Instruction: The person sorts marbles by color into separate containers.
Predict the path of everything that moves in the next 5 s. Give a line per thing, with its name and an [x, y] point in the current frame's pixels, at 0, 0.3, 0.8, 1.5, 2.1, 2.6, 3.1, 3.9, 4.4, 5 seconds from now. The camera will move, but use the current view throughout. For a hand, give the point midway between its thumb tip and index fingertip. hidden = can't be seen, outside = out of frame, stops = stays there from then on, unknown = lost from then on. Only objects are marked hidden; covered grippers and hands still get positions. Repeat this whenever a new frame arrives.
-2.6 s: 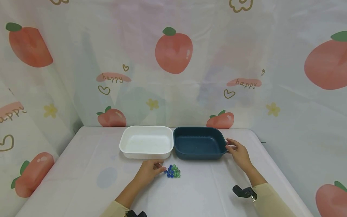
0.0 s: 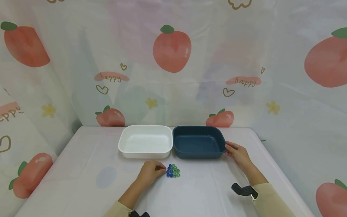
blue glass marble: [165, 169] [164, 169] [164, 169] [165, 167] [168, 165] [171, 160] [174, 156] [180, 150] stops
left hand: [172, 170] [172, 169] [171, 167] [172, 165] [175, 162] [177, 158] [179, 153] [185, 147] stops

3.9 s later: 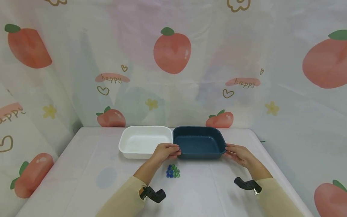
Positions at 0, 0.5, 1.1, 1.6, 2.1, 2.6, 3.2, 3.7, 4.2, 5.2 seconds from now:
blue glass marble: [180, 150] [181, 150] [182, 151] [195, 145] hidden hidden hidden hidden hidden hidden
left hand: [185, 147] [186, 146] [186, 146] [183, 151] [175, 160] [172, 166] [174, 170] [174, 171] [174, 171] [173, 168]

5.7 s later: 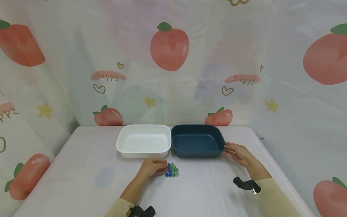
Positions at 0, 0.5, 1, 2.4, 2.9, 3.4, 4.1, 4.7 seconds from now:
blue glass marble: [168, 166] [172, 163] [175, 157] [180, 148] [181, 148] hidden hidden hidden
left hand: [174, 163] [178, 160] [180, 154] [186, 144] [186, 144] [186, 146] [177, 157] [170, 166]

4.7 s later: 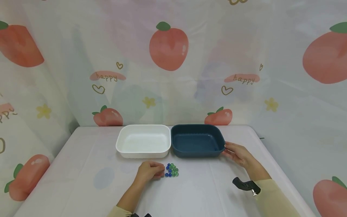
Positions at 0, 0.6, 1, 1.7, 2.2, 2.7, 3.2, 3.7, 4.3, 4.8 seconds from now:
blue glass marble: [166, 175] [166, 175] [166, 175] [167, 174] [167, 173] [166, 173] [166, 173] [165, 172] [168, 167] [175, 160]
left hand: [170, 166] [170, 169] [171, 170] [173, 173] [174, 174] [173, 173] [172, 172] [172, 171] [174, 166] [180, 158]

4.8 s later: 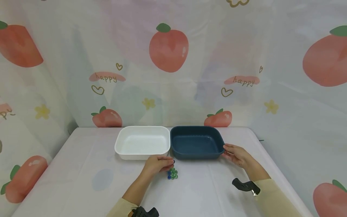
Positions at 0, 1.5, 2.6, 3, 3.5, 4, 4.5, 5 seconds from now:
blue glass marble: [174, 162] [182, 151] [199, 151] [205, 151] [205, 151] hidden hidden hidden
left hand: [179, 160] [188, 148] [180, 163] [174, 165] [171, 166] [172, 167] stops

